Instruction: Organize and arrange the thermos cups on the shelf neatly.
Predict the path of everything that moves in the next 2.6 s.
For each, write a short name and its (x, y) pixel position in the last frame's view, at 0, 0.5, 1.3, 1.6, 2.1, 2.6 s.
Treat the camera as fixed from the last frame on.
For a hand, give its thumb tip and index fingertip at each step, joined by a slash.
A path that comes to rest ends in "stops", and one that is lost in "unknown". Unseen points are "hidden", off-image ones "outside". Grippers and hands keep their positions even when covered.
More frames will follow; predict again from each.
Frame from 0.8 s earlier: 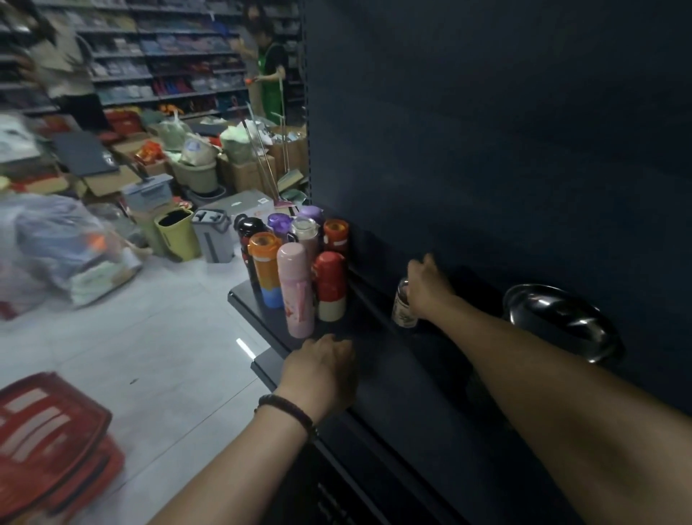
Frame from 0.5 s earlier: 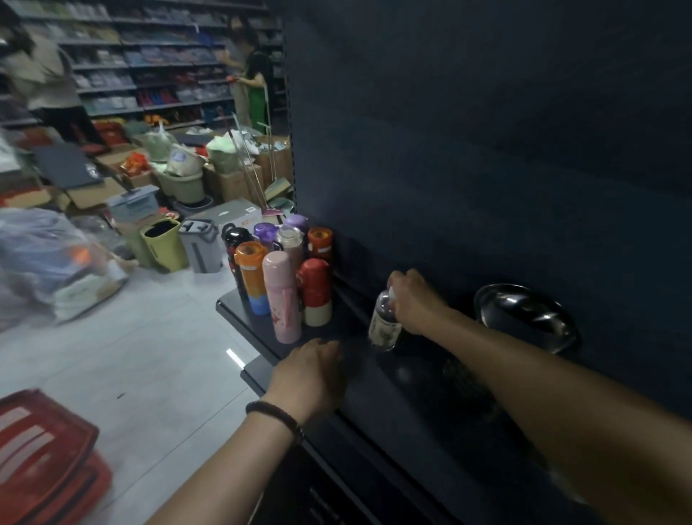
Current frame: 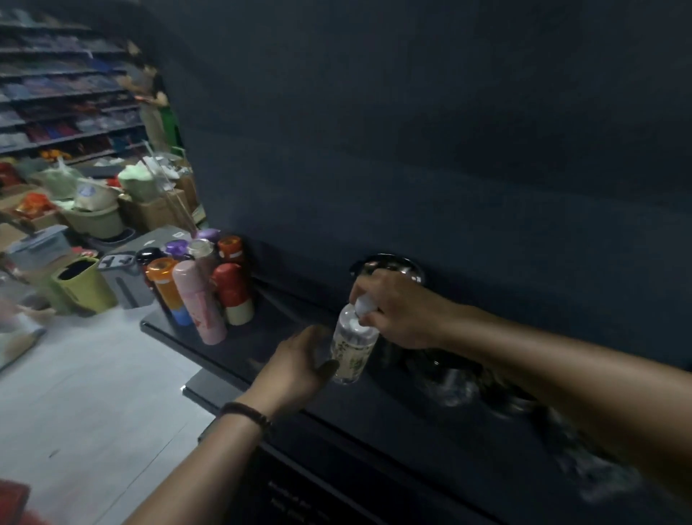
clear water bottle with white cap and cream label: (353, 343) outside outside outside outside outside
left hand: (337, 363)/(332, 337) (665, 475)/(669, 442) outside outside outside outside
right hand: (361, 316)/(356, 303) outside outside outside outside outside

